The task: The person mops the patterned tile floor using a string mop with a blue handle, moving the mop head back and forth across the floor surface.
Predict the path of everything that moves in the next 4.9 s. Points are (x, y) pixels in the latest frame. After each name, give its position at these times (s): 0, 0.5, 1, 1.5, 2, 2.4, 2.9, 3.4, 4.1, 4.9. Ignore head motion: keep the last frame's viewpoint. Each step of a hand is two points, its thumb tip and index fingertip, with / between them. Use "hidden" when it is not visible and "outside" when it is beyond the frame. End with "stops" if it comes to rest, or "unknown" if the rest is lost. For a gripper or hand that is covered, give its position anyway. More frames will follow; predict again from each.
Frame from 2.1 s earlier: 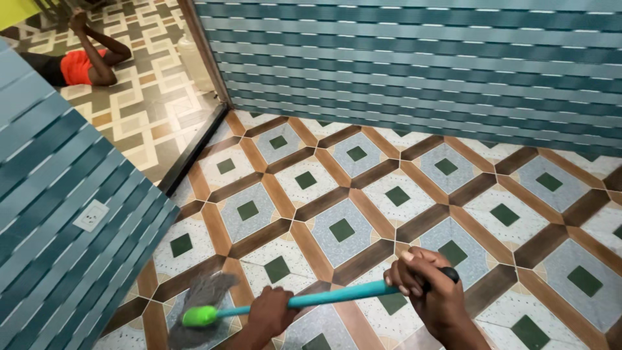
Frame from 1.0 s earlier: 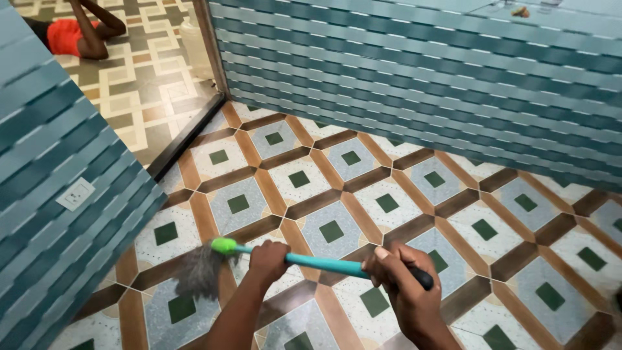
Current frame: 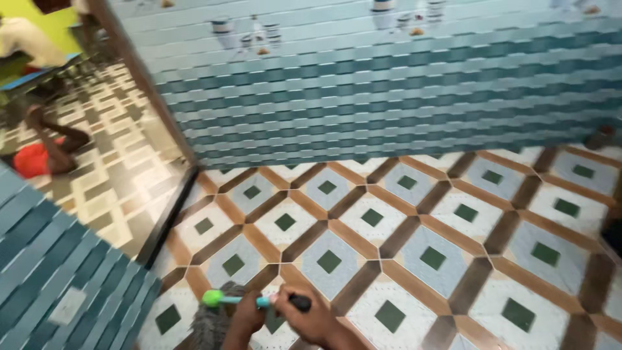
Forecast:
string mop with blue handle: (238, 300) (276, 274) (336, 262) (293, 258) (289, 268) (286, 276) (276, 282) (295, 250) (241, 295) (290, 280)
left hand: (268, 300)/(262, 291) (304, 282)/(301, 275) (339, 280)/(334, 265) (323, 276)/(321, 254) (287, 261)/(283, 249) (286, 292)/(285, 286) (284, 298)/(277, 294) (308, 262)/(300, 258) (250, 306)/(246, 301) (300, 292)/(296, 286)
right hand: (272, 299)/(280, 312) (335, 257)/(337, 271) (401, 234)/(386, 234) (345, 238)/(345, 244) (387, 208)/(384, 208) (335, 225)/(334, 239) (311, 250)/(308, 262) (346, 214)/(341, 223) (272, 259)/(277, 269) (328, 231)/(339, 239)

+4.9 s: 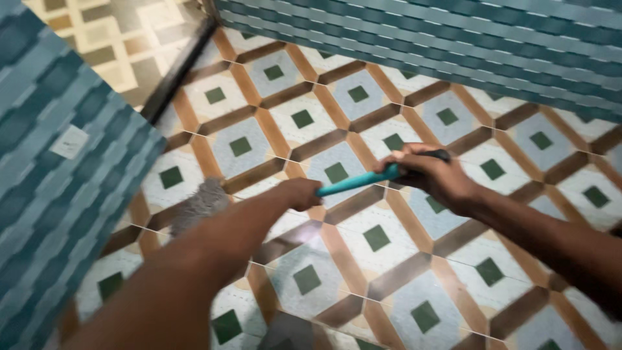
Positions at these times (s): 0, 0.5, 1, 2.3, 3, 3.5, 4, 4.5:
string mop with blue handle: (322, 192) (267, 193) (349, 174) (351, 188) (271, 208) (345, 193) (335, 180) (227, 247)
left hand: (321, 204)/(317, 197) (266, 208)/(265, 202) (348, 185)/(345, 178) (352, 201)/(349, 192) (272, 219)/(274, 212) (350, 205)/(346, 197) (339, 189)/(334, 181) (235, 256)/(229, 246)
right hand: (397, 155)/(407, 167) (314, 170)/(323, 183) (454, 126)/(456, 143) (431, 145)/(421, 160) (318, 184)/(307, 193) (417, 143)/(403, 166) (402, 127)/(385, 145) (267, 208)/(258, 218)

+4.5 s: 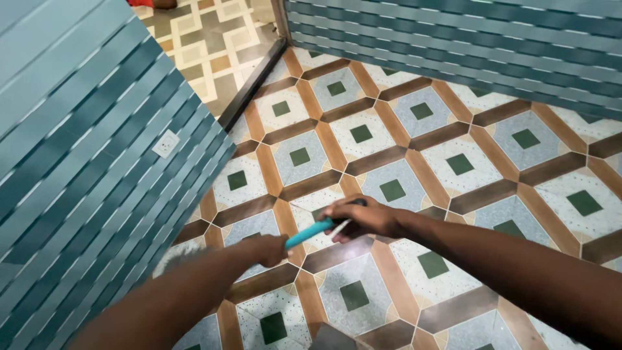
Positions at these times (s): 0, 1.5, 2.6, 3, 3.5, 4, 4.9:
string mop with blue handle: (290, 243) (296, 238) (294, 244) (358, 220) (330, 227) (311, 215) (313, 222)
left hand: (294, 254)/(288, 244) (292, 252)/(289, 244) (289, 257)/(288, 250) (357, 232)/(351, 224) (331, 240)/(329, 229) (312, 225)/(308, 217) (313, 234)/(311, 225)
right hand: (332, 210)/(322, 219) (335, 217)/(328, 223) (332, 220)/(323, 228) (419, 172)/(405, 189) (382, 183)/(373, 198) (347, 166)/(344, 184) (350, 170)/(346, 184)

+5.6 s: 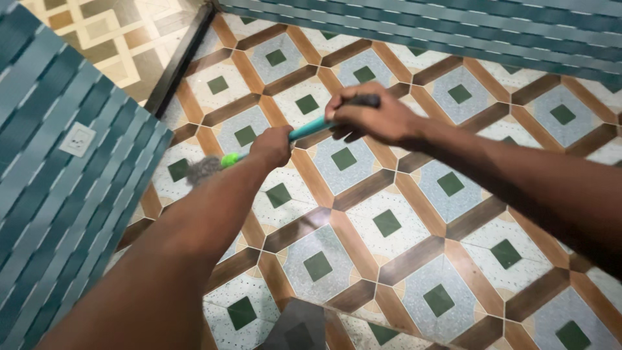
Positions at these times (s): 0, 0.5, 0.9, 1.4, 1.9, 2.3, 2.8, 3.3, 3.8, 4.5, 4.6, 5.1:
string mop with blue handle: (293, 135) (291, 152) (294, 160) (384, 159) (328, 157) (300, 173) (369, 178) (303, 193) (337, 182) (317, 197) (298, 202) (315, 189)
left hand: (293, 142)/(293, 138) (293, 161)/(288, 153) (297, 171)/(295, 160) (384, 181)/(380, 160) (327, 175)/(323, 156) (297, 191)/(301, 170) (369, 205)/(370, 179) (303, 208)/(305, 191) (339, 198)/(339, 182) (320, 213)/(319, 198) (298, 216)/(299, 201) (315, 212)/(315, 187)
right hand: (333, 108)/(326, 117) (323, 149)/(319, 152) (331, 160)/(327, 162) (458, 126)/(447, 145) (378, 133)/(368, 147) (348, 167)/(341, 174) (442, 154)/(435, 168) (349, 183)/(340, 188) (400, 163)/(387, 172) (371, 186)/(361, 191) (346, 193)/(337, 197) (371, 171)/(361, 177)

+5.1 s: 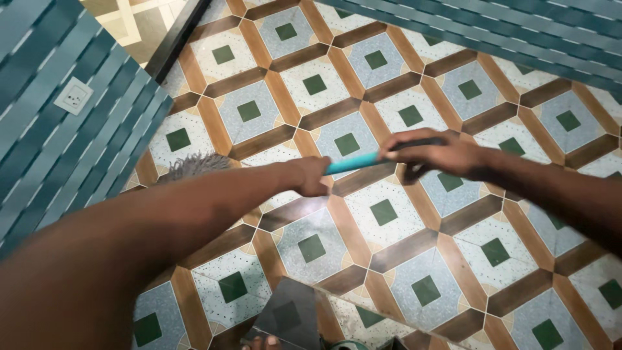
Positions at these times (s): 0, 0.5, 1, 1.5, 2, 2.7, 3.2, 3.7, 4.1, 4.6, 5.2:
string mop with blue handle: (329, 169) (364, 183) (297, 182) (347, 161) (318, 145) (315, 183) (269, 208) (255, 207) (301, 226) (290, 218) (288, 181)
left hand: (326, 192)/(326, 168) (362, 206)/(366, 179) (298, 201)/(299, 180) (359, 173)/(346, 171) (326, 159)/(307, 148) (316, 193)/(312, 184) (265, 212)/(269, 195) (252, 214)/(266, 189) (297, 241)/(302, 230) (284, 233)/(293, 218) (269, 213)/(295, 191)
right hand: (393, 153)/(380, 159) (442, 170)/(431, 176) (347, 170)/(340, 173) (432, 128)/(415, 134) (426, 97)/(412, 114) (392, 162)/(376, 166) (369, 194)/(357, 195) (329, 223)/(300, 214) (363, 238)/(339, 241) (327, 230)/(334, 228) (474, 168)/(458, 152)

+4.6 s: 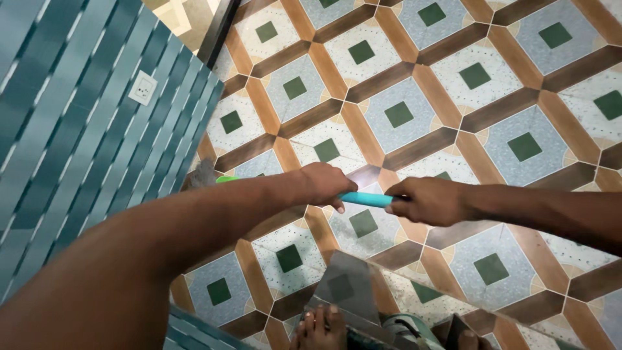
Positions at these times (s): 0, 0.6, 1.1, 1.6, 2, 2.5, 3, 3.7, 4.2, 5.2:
string mop with blue handle: (346, 196) (341, 157) (313, 166) (362, 155) (388, 159) (346, 157) (422, 167) (323, 162) (420, 158) (384, 160)
left hand: (340, 212)/(348, 196) (323, 191)/(348, 168) (308, 184)/(322, 159) (343, 192)/(363, 159) (375, 181)/(388, 155) (341, 171)/(340, 165) (411, 180)/(414, 170) (312, 175)/(318, 164) (408, 175)/(411, 157) (372, 172)/(378, 159)
right hand: (388, 209)/(393, 207) (565, 139)/(544, 121) (353, 173)/(343, 160) (517, 159)/(512, 144) (488, 174)/(498, 162) (395, 172)/(400, 159) (527, 176)/(529, 162) (383, 177)/(392, 169) (533, 150)/(531, 136) (475, 157)/(477, 148)

